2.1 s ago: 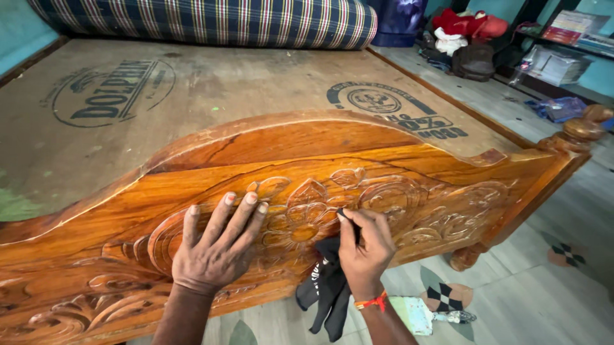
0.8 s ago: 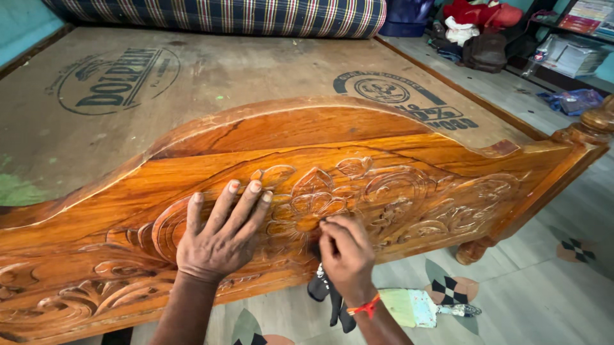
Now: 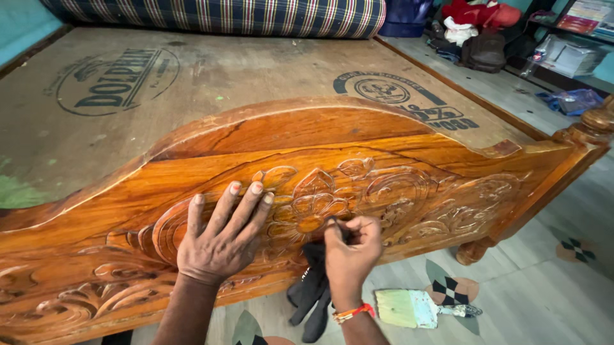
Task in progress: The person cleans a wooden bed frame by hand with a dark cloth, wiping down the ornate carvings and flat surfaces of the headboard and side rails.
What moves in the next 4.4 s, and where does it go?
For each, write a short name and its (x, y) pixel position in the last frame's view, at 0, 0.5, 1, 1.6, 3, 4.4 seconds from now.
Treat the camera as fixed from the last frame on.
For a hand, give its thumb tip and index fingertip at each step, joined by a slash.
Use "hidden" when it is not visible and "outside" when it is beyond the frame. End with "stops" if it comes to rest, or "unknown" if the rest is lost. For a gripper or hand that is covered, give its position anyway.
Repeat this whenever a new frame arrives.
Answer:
black cloth with white print: (312, 286) (313, 282) (314, 280) (312, 281) (290, 288) (263, 291)
right hand: (335, 220)/(352, 223) (342, 215)/(358, 221) (342, 214)/(357, 219) (340, 214)/(358, 215) (325, 221)/(342, 226) (274, 229)/(278, 222)

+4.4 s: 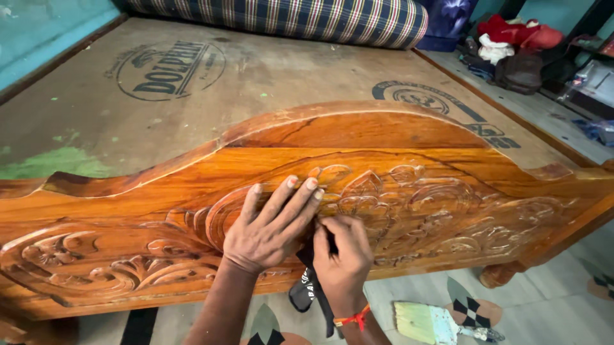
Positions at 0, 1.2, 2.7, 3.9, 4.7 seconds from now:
black cloth with white print: (309, 283) (282, 313) outside (324, 285) (319, 266)
left hand: (294, 222)/(316, 190) (293, 225)/(311, 192) (376, 338)/(359, 323) (318, 261)/(312, 237) (324, 263)/(307, 236)
right hand: (322, 223)/(328, 216) (302, 235)/(310, 235) (373, 319)/(371, 316) (355, 302)/(354, 292) (377, 284)/(391, 239)

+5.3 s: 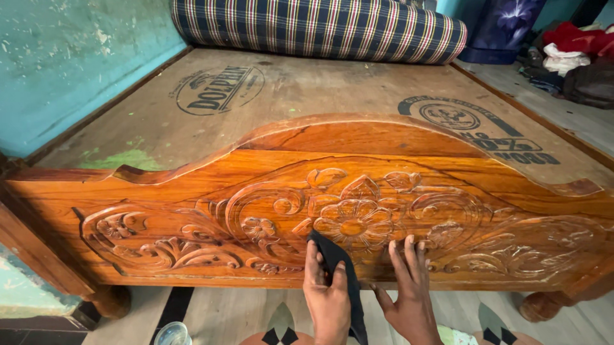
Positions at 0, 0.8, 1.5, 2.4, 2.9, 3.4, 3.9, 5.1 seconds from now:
black cloth with white print: (342, 271) (284, 308) (310, 278) (320, 289) (322, 291) (295, 325) (358, 311) (343, 292)
left hand: (343, 266)/(313, 244) (318, 270)/(304, 240) (331, 284)/(311, 254) (325, 292)/(307, 265) (333, 295)/(308, 266) (327, 299)/(321, 266) (351, 300)/(346, 273) (311, 249)/(319, 228)
right hand: (378, 288)/(393, 243) (373, 286)/(393, 242) (372, 286)/(394, 243) (369, 285)/(392, 243) (369, 285)/(393, 243) (370, 285)/(395, 243) (373, 302)/(377, 277) (363, 267)/(371, 263)

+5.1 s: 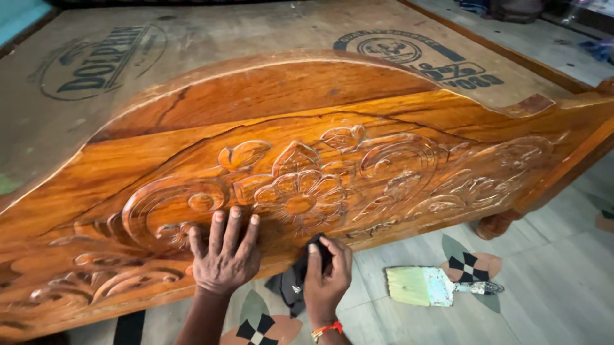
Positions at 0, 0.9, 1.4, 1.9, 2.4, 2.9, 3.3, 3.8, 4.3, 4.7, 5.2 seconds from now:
black cloth with white print: (296, 281) (289, 287) (295, 290) (293, 289) (290, 298) (319, 296) (320, 294) (332, 286) (353, 296) (367, 280) (368, 275)
right hand: (314, 246)/(322, 240) (319, 244)/(322, 242) (317, 243)/(321, 244) (316, 245)/(320, 245) (302, 252)/(305, 253) (349, 247)/(349, 244) (355, 247)/(355, 245) (353, 239)/(356, 234) (358, 245)/(350, 232) (374, 243)/(363, 231) (381, 238)/(371, 227)

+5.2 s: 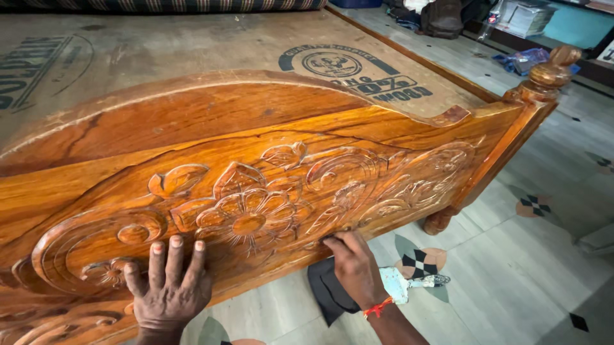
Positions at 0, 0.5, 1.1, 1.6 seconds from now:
black cloth with white print: (328, 287) (318, 298) (340, 289) (344, 288)
left hand: (203, 271)/(199, 240) (208, 273)/(207, 242) (263, 272)/(285, 246) (262, 269)/(283, 244)
right hand: (338, 249)/(328, 239) (327, 252)/(321, 244) (348, 243)/(339, 234) (351, 242)/(342, 232)

